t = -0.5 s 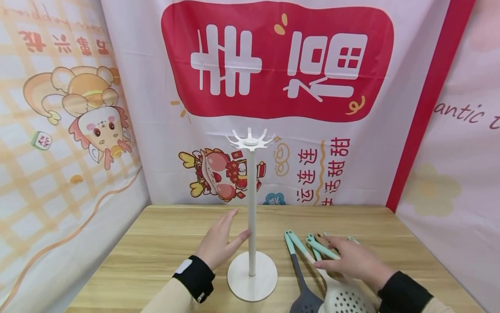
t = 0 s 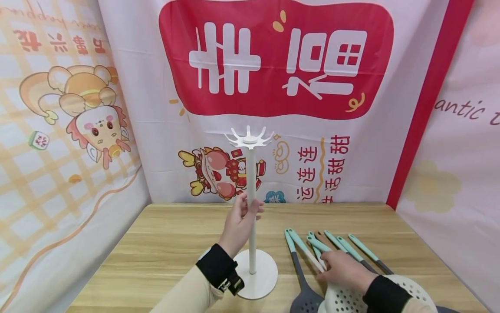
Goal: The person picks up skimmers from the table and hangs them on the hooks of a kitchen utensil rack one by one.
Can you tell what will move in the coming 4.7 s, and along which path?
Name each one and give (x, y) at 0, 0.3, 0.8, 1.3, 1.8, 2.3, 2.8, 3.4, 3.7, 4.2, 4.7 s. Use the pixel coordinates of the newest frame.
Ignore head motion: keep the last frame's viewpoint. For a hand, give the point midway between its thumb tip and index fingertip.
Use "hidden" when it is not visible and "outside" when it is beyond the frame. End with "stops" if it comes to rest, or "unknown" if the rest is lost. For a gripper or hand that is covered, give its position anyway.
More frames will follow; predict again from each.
white skimmer with mint handle: (320, 267) (321, 263) (315, 216) (307, 219) (306, 218) (304, 217) (301, 219) (293, 217) (287, 214) (276, 209) (271, 207)
right hand: (314, 267) (314, 266) (309, 217) (305, 226) (303, 225) (303, 225) (298, 224) (291, 226) (283, 224) (271, 223) (264, 223)

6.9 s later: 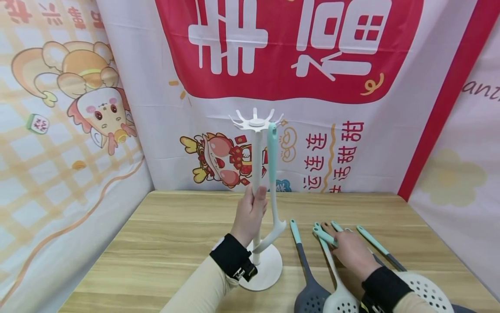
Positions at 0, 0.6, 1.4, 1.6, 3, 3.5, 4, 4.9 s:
wide white skimmer with mint handle: (366, 263) (366, 263) (365, 263) (362, 253) (332, 191) (330, 190) (326, 189) (314, 189)
right hand: (326, 240) (337, 246) (327, 236) (328, 237) (307, 162) (305, 161) (302, 160) (295, 165)

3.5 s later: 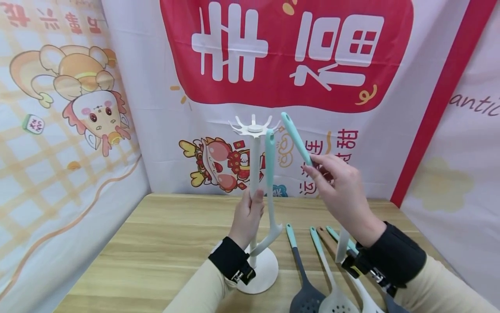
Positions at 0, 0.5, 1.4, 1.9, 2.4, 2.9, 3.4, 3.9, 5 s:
wide white skimmer with mint handle: (326, 190) (323, 189) (311, 190) (298, 191) (283, 190) (278, 191) (277, 191) (282, 191) (282, 191)
right hand: (302, 165) (299, 164) (293, 168) (283, 175) (272, 175) (270, 176) (272, 177) (307, 208) (341, 267)

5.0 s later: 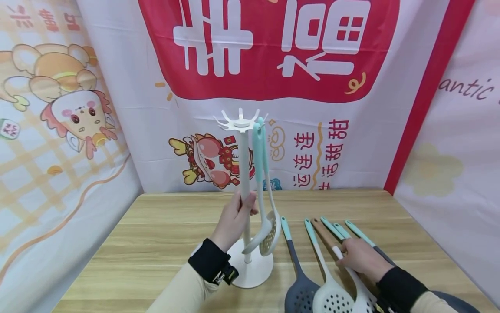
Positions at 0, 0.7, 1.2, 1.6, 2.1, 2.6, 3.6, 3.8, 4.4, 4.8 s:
white skimmer with wooden handle: (347, 265) (346, 263) (340, 236) (333, 210) (322, 191) (317, 185) (309, 190) (306, 191) (290, 190) (284, 188)
left hand: (251, 197) (249, 228) stops
right hand: (335, 258) (334, 254) (328, 225) (320, 199) (309, 182) (304, 179) (298, 186) (296, 188) (283, 188) (277, 188)

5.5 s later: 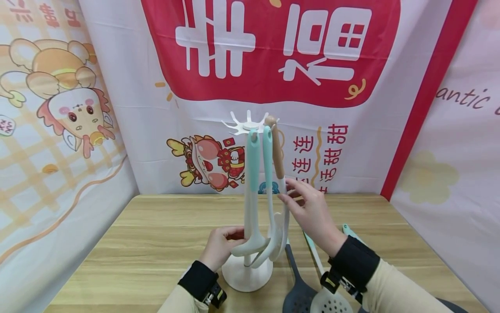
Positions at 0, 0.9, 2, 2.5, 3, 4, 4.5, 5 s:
cream skimmer with mint handle: (322, 270) (322, 270) (321, 270) (321, 265) (321, 237) (316, 197) (312, 192) (312, 190)
left hand: (246, 234) (243, 236) (247, 255) (246, 256) (246, 256) (248, 253) (243, 253) (240, 253)
right hand: (277, 188) (294, 197) (314, 262) (313, 265) (313, 231) (307, 196) (303, 190) (302, 188)

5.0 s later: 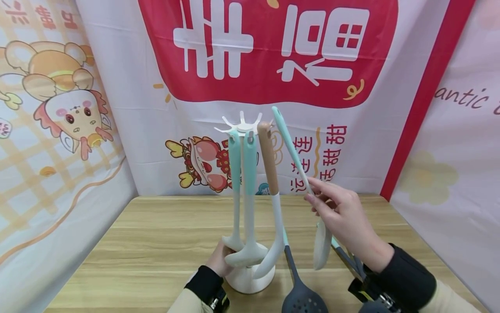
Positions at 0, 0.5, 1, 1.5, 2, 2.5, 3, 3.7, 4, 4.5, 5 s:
cream skimmer with mint handle: (310, 191) (310, 191) (309, 193) (305, 197) (299, 200) (287, 200) (283, 197) stops
right hand: (301, 189) (300, 188) (299, 191) (295, 196) (290, 199) (280, 202) (275, 202) (273, 203) (272, 204) (289, 201) (321, 207)

